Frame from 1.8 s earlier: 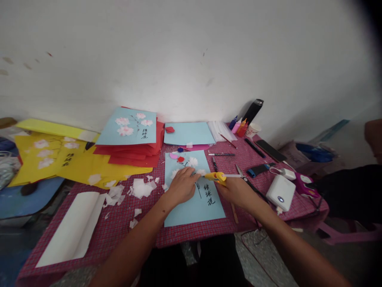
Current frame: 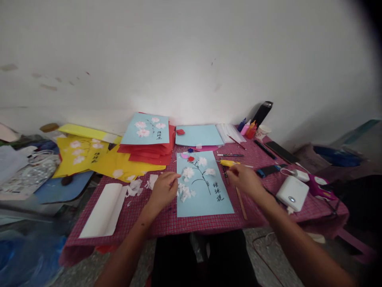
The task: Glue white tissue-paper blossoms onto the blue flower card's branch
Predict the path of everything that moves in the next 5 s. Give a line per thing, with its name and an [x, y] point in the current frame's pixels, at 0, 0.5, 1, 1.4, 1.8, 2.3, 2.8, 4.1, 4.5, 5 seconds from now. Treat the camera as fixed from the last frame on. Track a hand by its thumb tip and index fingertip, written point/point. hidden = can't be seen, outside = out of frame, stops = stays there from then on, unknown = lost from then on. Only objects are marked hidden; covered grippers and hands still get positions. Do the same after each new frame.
small white tissue petal: hidden hidden [209, 183] [214, 179] [212, 177] [211, 176] [212, 175] hidden hidden hidden
thin small stick: [179, 176] [182, 179] [189, 185] hidden hidden hidden hidden [182, 165] hidden hidden
left hand: [175, 180]/[181, 178] [178, 182]/[184, 180] [193, 186]/[196, 184] [203, 184]/[204, 186] [204, 190]/[205, 190] [203, 191]/[204, 192] [203, 191]/[204, 192] [183, 167]/[187, 165] [194, 181]/[200, 177] [196, 181]/[199, 181]
right hand: [227, 173]/[228, 175] [197, 192]/[196, 194] [211, 184]/[210, 188] [217, 180]/[216, 184] [215, 179]/[214, 182] [214, 177]/[214, 181] [215, 179]/[215, 180] [194, 182]/[195, 186] [198, 178]/[201, 183] [198, 180]/[200, 182]

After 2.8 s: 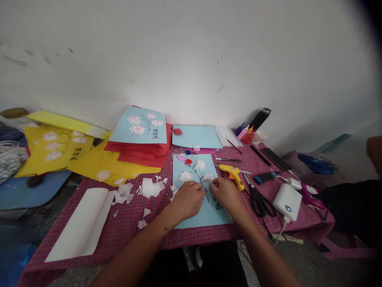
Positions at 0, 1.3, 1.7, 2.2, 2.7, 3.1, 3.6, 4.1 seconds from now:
small white tissue petal: hidden [191, 188] [198, 185] [197, 187] [199, 183] [200, 183] [208, 185] [208, 180]
left hand: [202, 198]/[203, 199] [182, 171]/[186, 170] [194, 188]/[200, 184] [196, 189]/[199, 188] [199, 182]/[199, 182] [199, 183]/[199, 182] [206, 185]/[206, 188] [206, 182]/[205, 185]
right hand: [214, 184]/[213, 185] [194, 189]/[194, 193] [199, 185]/[201, 191] [199, 188]/[200, 189] [200, 187]/[197, 186] [202, 193]/[199, 187] [229, 208]/[224, 207] [229, 210]/[224, 209]

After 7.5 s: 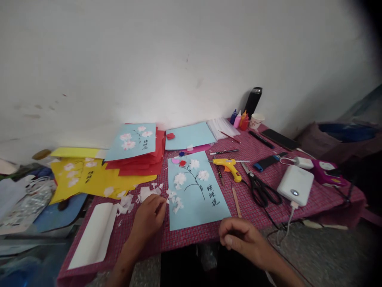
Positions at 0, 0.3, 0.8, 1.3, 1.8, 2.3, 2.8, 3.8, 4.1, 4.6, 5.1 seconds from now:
yellow hot glue gun: [229, 165] [229, 165] [229, 161] [224, 156] [216, 159] [215, 160] [216, 164] [223, 164] [228, 162] [231, 158] [231, 162]
small white tissue petal: [168, 201] [183, 194] [198, 180] [199, 182] [197, 182] [197, 183] [197, 182] stops
thin small stick: [165, 201] hidden hidden hidden hidden hidden hidden hidden hidden hidden [191, 181]
left hand: [164, 203]/[166, 206] [179, 195]/[181, 197] [195, 179]/[198, 182] [194, 183]/[199, 183] [192, 184]/[197, 182] [192, 184]/[197, 183] [192, 184]/[196, 183] [191, 183]/[195, 182] [191, 182]/[195, 182] [190, 182]/[193, 183] [188, 180]/[191, 183]
right hand: [224, 234]/[224, 240] [234, 174]/[235, 174] [233, 168]/[236, 168] [222, 164]/[225, 169] [214, 164]/[217, 169] [213, 166]/[219, 170] [216, 169]/[224, 172] [219, 168]/[225, 175] [225, 163]/[232, 174] [226, 162]/[232, 167] [231, 167]/[234, 169]

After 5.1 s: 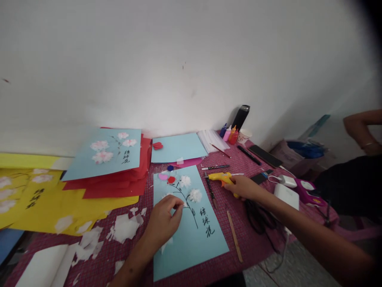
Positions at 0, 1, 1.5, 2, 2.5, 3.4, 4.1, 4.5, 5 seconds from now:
small white tissue petal: [187, 206] [185, 206] [185, 206] [204, 199] [199, 193] [194, 194] hidden hidden hidden
thin small stick: [183, 206] [182, 203] [183, 202] [183, 200] hidden hidden [175, 196] [156, 186] [163, 190]
left hand: [180, 206]/[183, 209] [183, 205]/[184, 206] [186, 208]/[185, 208] [184, 204]/[182, 200] [189, 218]/[193, 217] [191, 221]/[194, 220] [173, 200]/[176, 196] [155, 188]/[156, 184] [161, 190]/[162, 185]
right hand: [225, 186]/[228, 188] [222, 190]/[225, 191] [187, 209]/[188, 204] [203, 199]/[205, 202] [204, 192]/[204, 196] [200, 195]/[200, 196] [209, 191]/[203, 191] [186, 230]/[181, 229] [174, 225]/[172, 228]

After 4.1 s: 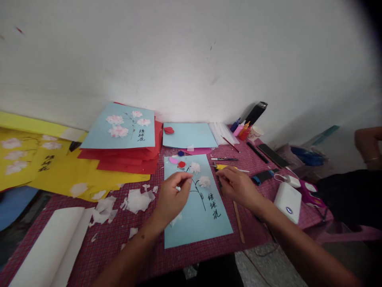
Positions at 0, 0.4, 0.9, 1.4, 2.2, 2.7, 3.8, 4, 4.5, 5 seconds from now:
small white tissue petal: hidden hidden [179, 203] [198, 186] [202, 194] [202, 195] [209, 184] [208, 183] stops
thin small stick: [191, 178] [173, 166] [179, 171] hidden hidden hidden hidden hidden hidden hidden
left hand: [189, 180]/[192, 178] [173, 167]/[173, 164] [177, 170]/[178, 166] [195, 192]/[198, 185] [204, 193]/[201, 194] [203, 197]/[202, 196] [197, 199]/[201, 203] stops
right hand: [221, 178]/[215, 177] [196, 210]/[191, 209] [184, 204]/[182, 207] [201, 188]/[203, 195] [200, 196]/[200, 191] [203, 196]/[202, 200] [211, 183]/[209, 186] stops

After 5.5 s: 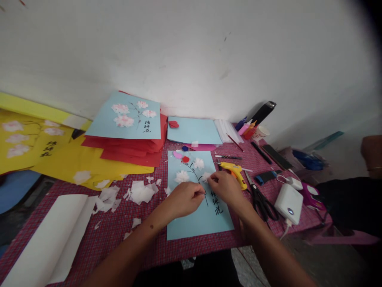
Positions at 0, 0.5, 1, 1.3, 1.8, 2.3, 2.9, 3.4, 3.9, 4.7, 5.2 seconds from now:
left hand: [201, 196]/[202, 203] [202, 196]/[204, 201] [202, 196]/[203, 202] [203, 196]/[204, 201] [201, 196]/[206, 199] [201, 190]/[210, 175] [188, 210]/[192, 198] [171, 240]/[172, 221] [175, 241]/[174, 217] stops
right hand: [212, 178]/[212, 182] [214, 180]/[213, 181] [212, 178]/[212, 182] [211, 178]/[211, 182] [226, 226]/[222, 228] [218, 236]/[214, 237] stops

